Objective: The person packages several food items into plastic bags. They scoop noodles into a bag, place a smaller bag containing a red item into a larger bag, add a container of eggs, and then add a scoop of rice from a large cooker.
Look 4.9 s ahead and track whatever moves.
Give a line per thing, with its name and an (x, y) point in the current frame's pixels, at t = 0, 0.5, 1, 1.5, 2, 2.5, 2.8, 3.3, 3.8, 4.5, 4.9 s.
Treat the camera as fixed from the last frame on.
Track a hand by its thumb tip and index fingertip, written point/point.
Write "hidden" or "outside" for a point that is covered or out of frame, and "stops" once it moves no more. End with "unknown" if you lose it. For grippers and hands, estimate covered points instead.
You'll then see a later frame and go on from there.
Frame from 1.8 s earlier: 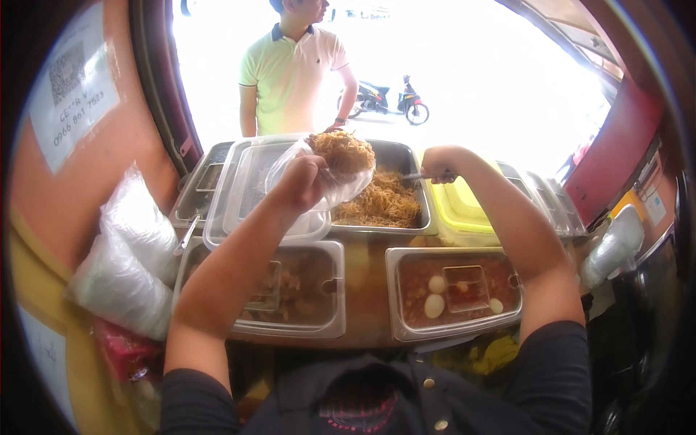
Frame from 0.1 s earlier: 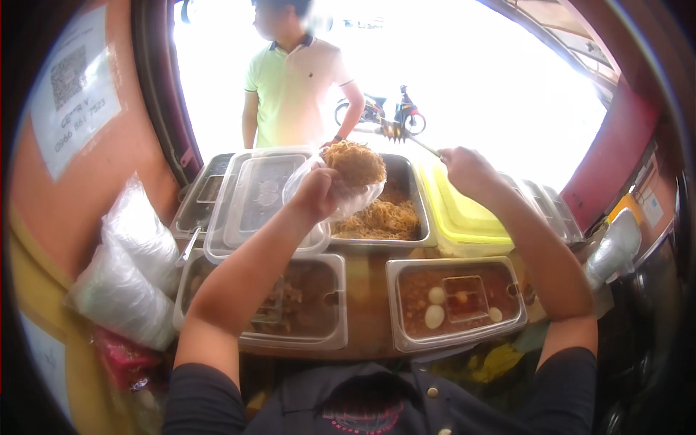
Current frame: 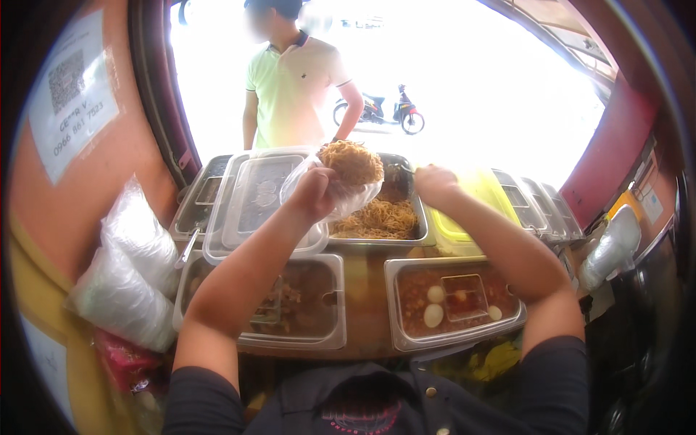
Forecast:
clear plastic bag of noodles: (344, 174) (343, 178) (352, 178) (362, 175) (371, 168) (387, 161) (387, 162) (445, 194) (559, 278) (540, 277) (553, 264)
red plastic bowl: hidden hidden hidden hidden (371, 176) (384, 172) (384, 175) (430, 215) (548, 293) (515, 300) (515, 300)
metal tongs: (405, 169) (432, 182) (412, 156) (403, 197) (424, 226) stops
left hand: (342, 173)/(353, 159) (331, 177)/(343, 163) (351, 170)/(358, 171) (334, 143)/(371, 145) (335, 146)/(382, 157) (356, 141)/(384, 149) (353, 134)/(380, 147) (442, 155)/(426, 180) (556, 262)/(546, 262) (535, 271)/(533, 266) (555, 244)/(553, 239)
right hand: (427, 186)/(427, 184) (436, 180)/(429, 187) (446, 168)/(433, 158) (418, 203)/(417, 198) (401, 175)/(403, 175) (387, 169)/(387, 171) (398, 176)/(402, 166) (461, 225)/(465, 191) (559, 297)/(562, 273) (549, 271)/(547, 270) (564, 255)/(562, 242)

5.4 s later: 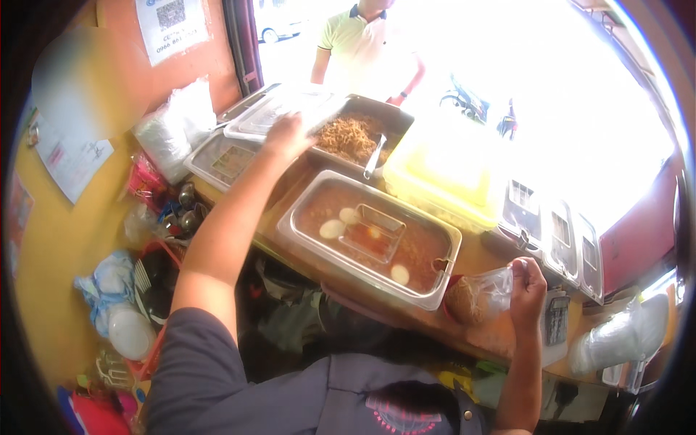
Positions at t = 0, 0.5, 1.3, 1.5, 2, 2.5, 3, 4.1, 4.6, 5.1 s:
clear plastic bag of noodles: (481, 296) (480, 296) (482, 297) (493, 292) (525, 294) (532, 333) (549, 318) (535, 350) (525, 329) (516, 324)
translucent rectangular tray lid: (285, 114) (296, 98) (357, 136) stops
left hand: (313, 137)/(306, 121) (304, 123)/(308, 119) (394, 212)/(401, 179) (479, 285)/(493, 256) (525, 290)/(535, 262) (514, 354)/(516, 318) (539, 325)/(538, 306) (541, 350)/(546, 347) (531, 317)/(533, 315) (525, 311)/(528, 309)
right hand: (517, 263)/(512, 267) (523, 274)/(519, 279) (527, 281)/(524, 283) (532, 267)/(527, 269) (504, 289)/(516, 256) (543, 306)/(542, 301) (534, 319)/(538, 304) (550, 345)/(546, 346) (528, 332)/(537, 323) (530, 315)/(530, 311)

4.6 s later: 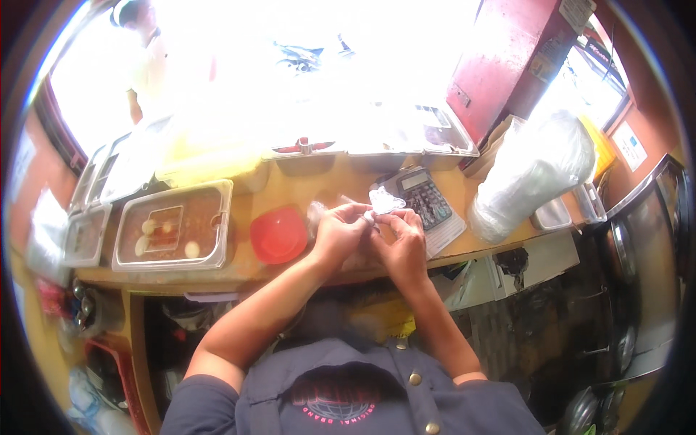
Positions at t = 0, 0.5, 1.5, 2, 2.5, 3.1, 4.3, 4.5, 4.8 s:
clear plastic bag of noodles: (370, 231) (362, 230) (359, 215) hidden hidden hidden hidden hidden hidden
clear plastic bag for rice: hidden hidden hidden (324, 246) outside outside outside outside outside
left hand: (369, 215)/(375, 210) (361, 212)/(367, 207) (361, 198)/(364, 190) (343, 309)/(292, 223) outside outside outside outside outside
right hand: (374, 232)/(379, 216) (373, 213)/(375, 208) (513, 121)/(532, 124) (287, 237)/(288, 223) outside outside outside outside outside

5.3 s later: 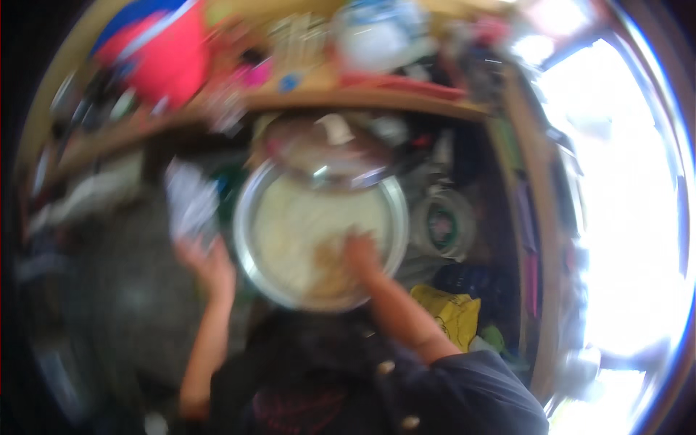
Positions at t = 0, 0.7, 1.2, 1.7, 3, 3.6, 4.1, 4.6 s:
clear plastic bag for rice: (191, 201) (209, 216) (213, 208) (228, 232) (244, 237) (238, 238) (278, 225) (326, 239)
small white rice scoop cup: (348, 250) (349, 239) (309, 250) (319, 273) (313, 277) (310, 278) (337, 254) (351, 242)
left hand: (216, 243)/(184, 236) (255, 243)/(222, 238) (257, 243)/(228, 235) (277, 268)/(243, 265) (274, 270)/(243, 270) (272, 270)/(241, 269) (271, 261)/(259, 243) (316, 267)/(319, 233)
right hand: (344, 249)/(348, 241) (347, 225)/(350, 241) (301, 252)/(319, 236) (314, 281)/(328, 264) (305, 280)/(314, 260) (305, 288)/(319, 270) (341, 239)/(348, 265) (356, 229)/(358, 253)

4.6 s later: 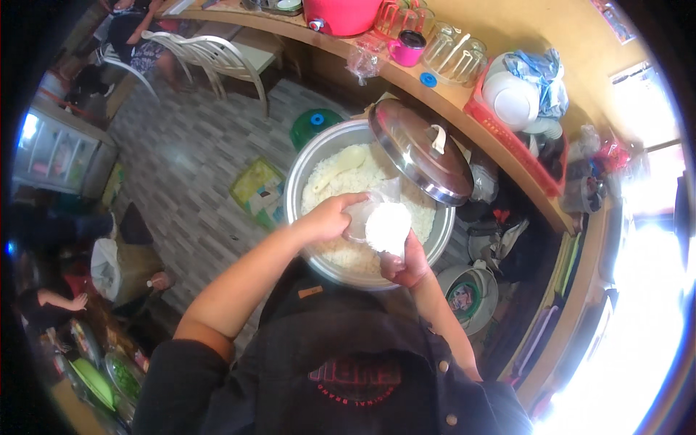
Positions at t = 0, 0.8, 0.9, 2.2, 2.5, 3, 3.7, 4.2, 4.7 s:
clear plastic bag for rice: (372, 209) (377, 201) (376, 201) (285, 218) (231, 206) (200, 183) (185, 181) (179, 218) (269, 268)
round steel rice cooker lid: (422, 151) (422, 151) (422, 151) (418, 154) (389, 181) (383, 191) stops
small white rice scoop cup: (388, 228) (383, 211) (382, 210) hidden hidden hidden hidden hidden hidden
left hand: (346, 222)/(370, 200) (356, 227)/(354, 186) (357, 225)/(354, 184) (277, 238)/(251, 188) (238, 233)/(218, 180) (200, 213)/(188, 161) (194, 197)/(190, 139) (200, 253)/(163, 147) (282, 352)/(310, 339)
right hand: (401, 222)/(387, 240) (383, 216)/(403, 199) (380, 217)/(402, 199) (432, 136)/(436, 128) (393, 191)/(405, 170) (390, 206)/(397, 184) (299, 203)/(313, 152) (168, 214)/(178, 177) (258, 262)/(277, 242)

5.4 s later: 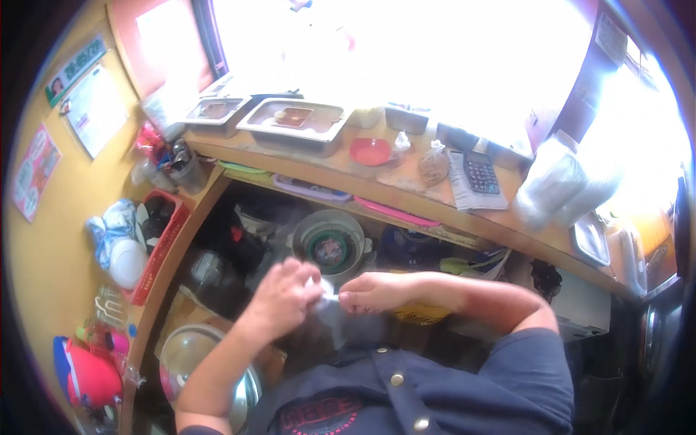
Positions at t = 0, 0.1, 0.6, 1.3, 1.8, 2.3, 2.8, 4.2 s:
clear plastic bag for rice: (326, 299) (339, 264) (378, 228) (377, 186) (393, 185) (408, 180) (423, 143) (408, 117)
left hand: (319, 299)/(324, 292) (336, 261)/(348, 254) (389, 206)/(398, 201) (383, 178)/(388, 182) (397, 173)/(403, 177) (407, 172)/(411, 170) (422, 121)/(424, 131) (409, 198)/(411, 196)
right hand: (343, 305)/(347, 312) (358, 283)/(365, 303) (401, 208)/(399, 209) (379, 181)/(384, 175) (406, 181)/(408, 179) (417, 172)/(422, 169) (524, 113)/(533, 111) (487, 190)/(492, 197)

